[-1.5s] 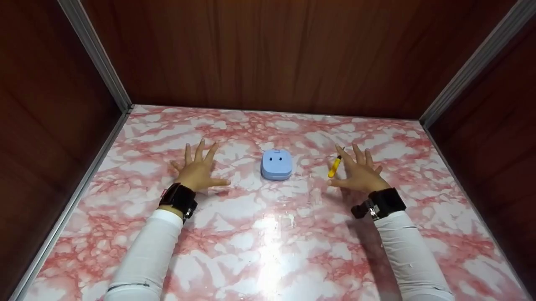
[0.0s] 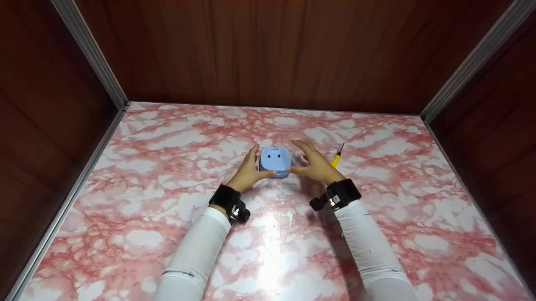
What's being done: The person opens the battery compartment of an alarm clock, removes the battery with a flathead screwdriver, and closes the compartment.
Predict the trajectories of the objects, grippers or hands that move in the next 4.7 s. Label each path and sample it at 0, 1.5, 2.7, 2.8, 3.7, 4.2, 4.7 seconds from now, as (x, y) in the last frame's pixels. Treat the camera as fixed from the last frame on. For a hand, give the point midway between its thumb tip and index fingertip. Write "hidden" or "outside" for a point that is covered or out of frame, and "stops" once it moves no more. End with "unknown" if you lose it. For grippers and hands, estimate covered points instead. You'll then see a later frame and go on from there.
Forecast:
right hand: (293, 152) (279, 157) (278, 158) (279, 158) (281, 148) stops

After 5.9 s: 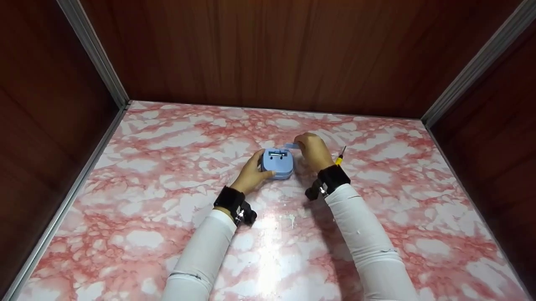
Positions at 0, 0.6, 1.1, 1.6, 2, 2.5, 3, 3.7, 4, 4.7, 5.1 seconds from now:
light blue battery cover: (292, 145) (304, 144) (311, 143) (317, 144) stops
right hand: (301, 141) (312, 138) (321, 138) (326, 141) (326, 140) (326, 141) (326, 143) (325, 142) (323, 139) (328, 142) (328, 154)

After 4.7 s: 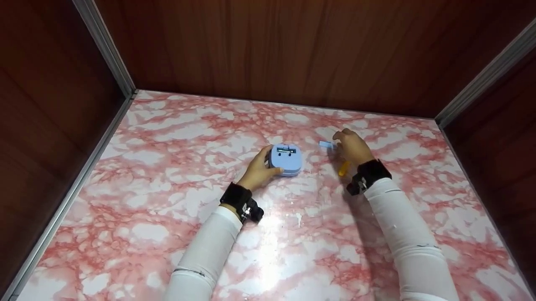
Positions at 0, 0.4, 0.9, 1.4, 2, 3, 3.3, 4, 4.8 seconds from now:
yellow-handled screwdriver: (345, 166) (345, 166) (345, 166) (346, 163) (346, 163) (344, 155) (347, 147) (346, 146) (328, 146)
right hand: (338, 140) (338, 152) (341, 169) (342, 171) (341, 170) (345, 154) (347, 142) (362, 130) (352, 128)

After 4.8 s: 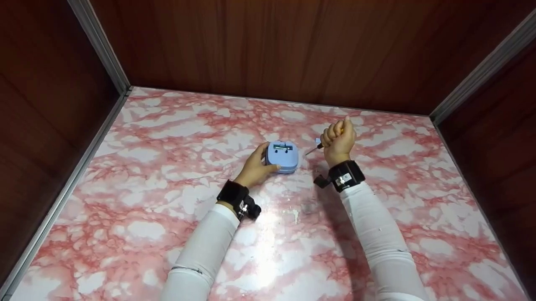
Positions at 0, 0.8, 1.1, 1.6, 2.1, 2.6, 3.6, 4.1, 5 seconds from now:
yellow-handled screwdriver: (324, 143) (310, 134) (307, 134) (303, 137) (295, 137) (297, 134) (304, 134) (309, 134) (299, 139)
right hand: (348, 124) (329, 117) (324, 118) (318, 119) (301, 121) (304, 113) (319, 115) (327, 117) (309, 122)

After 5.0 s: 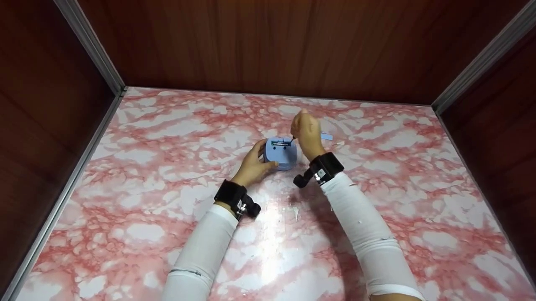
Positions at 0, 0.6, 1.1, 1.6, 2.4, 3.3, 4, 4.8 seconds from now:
yellow-handled screwdriver: (296, 135) (294, 131) (300, 129) (307, 130) (307, 133) (297, 130) (301, 130) (313, 136)
right hand: (307, 118) (301, 109) (313, 109) (326, 111) (328, 117) (306, 109) (316, 108) (336, 122)

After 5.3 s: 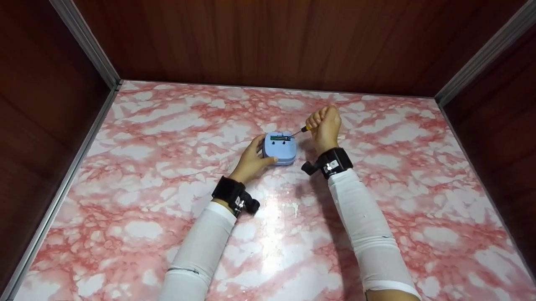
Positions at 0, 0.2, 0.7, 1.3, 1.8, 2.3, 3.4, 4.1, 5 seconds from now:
yellow-handled screwdriver: (308, 127) (302, 127) (303, 131) (307, 127) (314, 125) (329, 123) (360, 127) (363, 124) (356, 124)
right hand: (330, 110) (321, 108) (324, 114) (330, 109) (336, 107) (351, 104) (371, 109) (371, 117) (359, 123)

